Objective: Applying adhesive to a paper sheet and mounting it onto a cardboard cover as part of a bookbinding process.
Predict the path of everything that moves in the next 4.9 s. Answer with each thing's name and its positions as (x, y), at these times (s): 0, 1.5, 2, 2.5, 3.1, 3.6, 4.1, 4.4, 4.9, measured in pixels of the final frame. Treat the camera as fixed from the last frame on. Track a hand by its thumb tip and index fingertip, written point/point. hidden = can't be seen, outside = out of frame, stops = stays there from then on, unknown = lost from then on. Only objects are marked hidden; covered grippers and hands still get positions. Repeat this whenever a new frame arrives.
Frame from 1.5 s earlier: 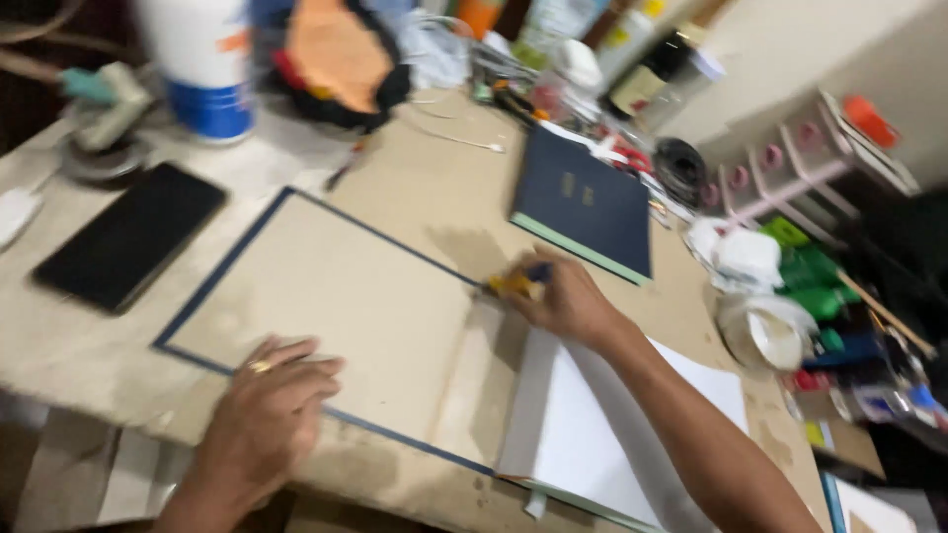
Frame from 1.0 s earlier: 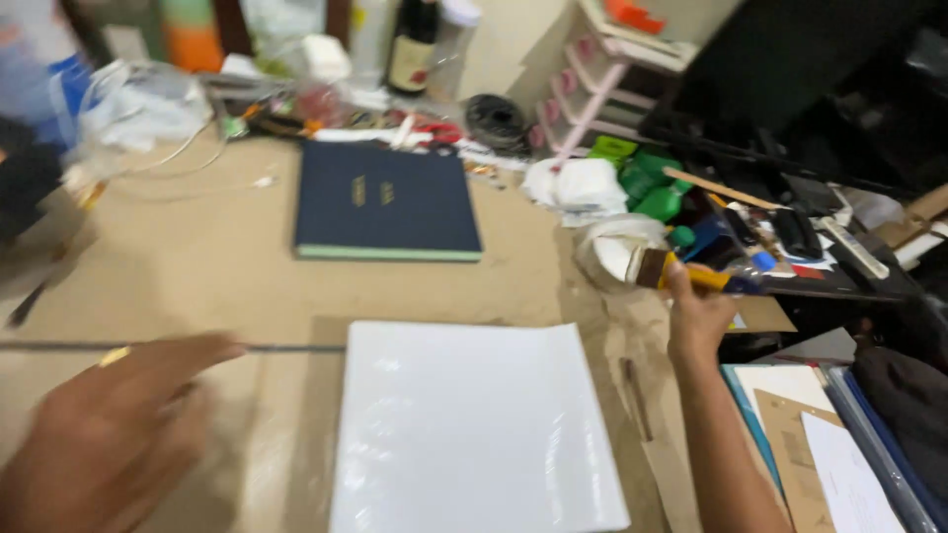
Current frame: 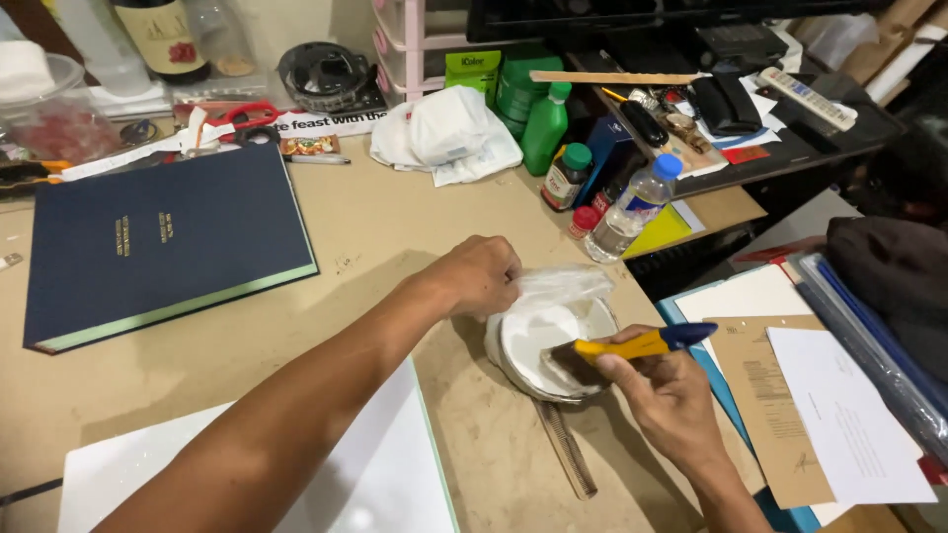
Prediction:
yellow and blue handled glue brush: (630, 348) (615, 308) (594, 294) (590, 298) (600, 306) (537, 319) outside outside outside
plastic-lined tub of white glue: (554, 341) (527, 322) (508, 299) (506, 299) (507, 300) (478, 302) stops
left hand: (500, 290)/(503, 302) (475, 281)/(472, 284) (444, 275)/(430, 263) (192, 327)/(213, 297) (480, 264)/(470, 257) (188, 308)/(207, 300) outside outside outside
right hand: (603, 357)/(598, 349) (584, 317)/(589, 304) (606, 291)/(606, 294) (617, 290)/(597, 290) (616, 301)/(600, 302) (553, 315)/(540, 308) outside outside outside

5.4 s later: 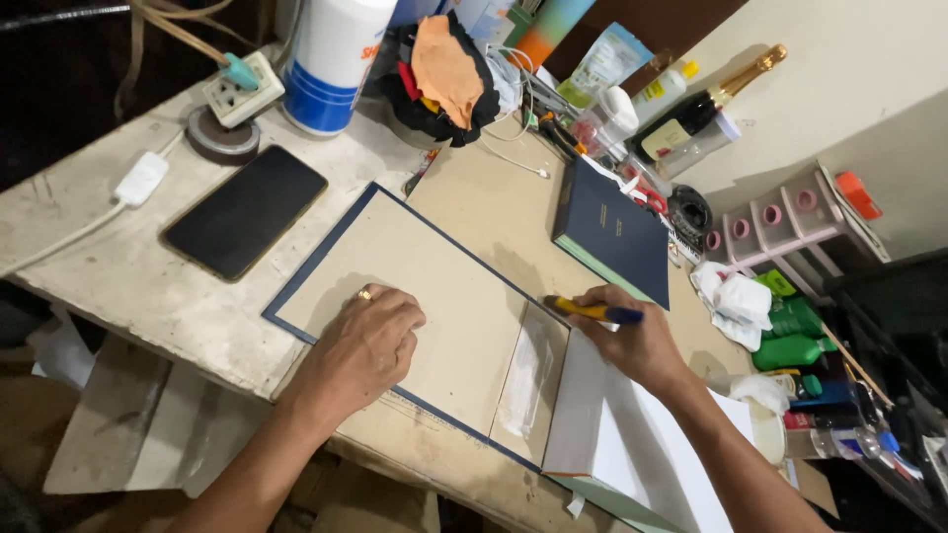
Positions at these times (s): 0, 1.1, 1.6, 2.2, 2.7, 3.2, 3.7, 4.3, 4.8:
yellow and blue handled glue brush: (591, 311) (570, 476) (579, 460) (576, 292) (562, 372) (600, 297) (587, 359) (572, 387) (566, 449)
right hand: (574, 327)/(582, 306) (559, 487)/(562, 477) (566, 464)/(573, 428) (558, 315)/(581, 304) (538, 396)/(554, 401) (582, 310)/(587, 293) (575, 363)/(569, 356) (561, 406)/(550, 389) (557, 460)/(552, 448)

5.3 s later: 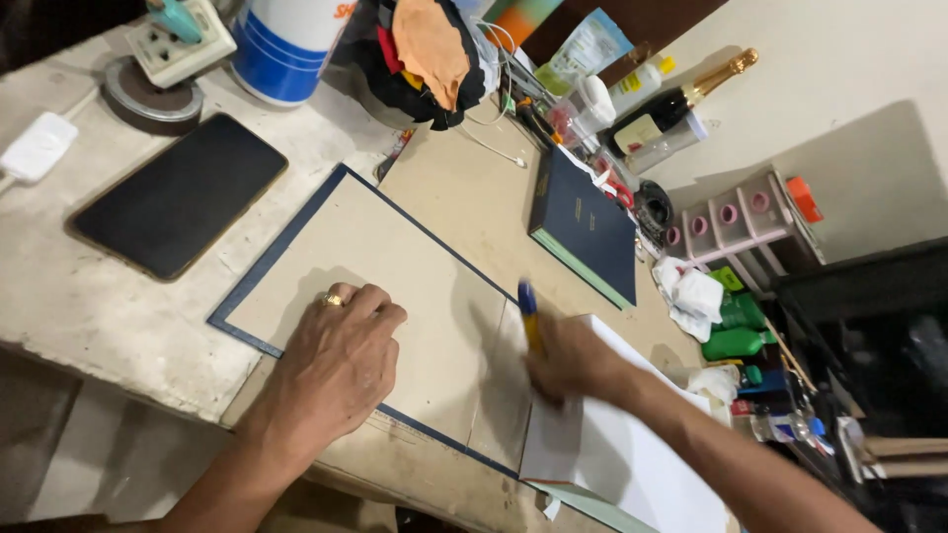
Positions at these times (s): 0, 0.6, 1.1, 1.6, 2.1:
yellow and blue handled glue brush: (533, 332) (566, 242) (471, 482) (571, 493) (722, 475)
left hand: (386, 334)/(398, 321) (380, 336)/(392, 326) (378, 331)/(390, 330) (356, 358)/(392, 329) (282, 250)/(304, 238)
right hand: (527, 350)/(544, 339) (563, 264)/(576, 270) (515, 478)/(507, 487) (582, 519)/(576, 515) (725, 498)/(724, 488)

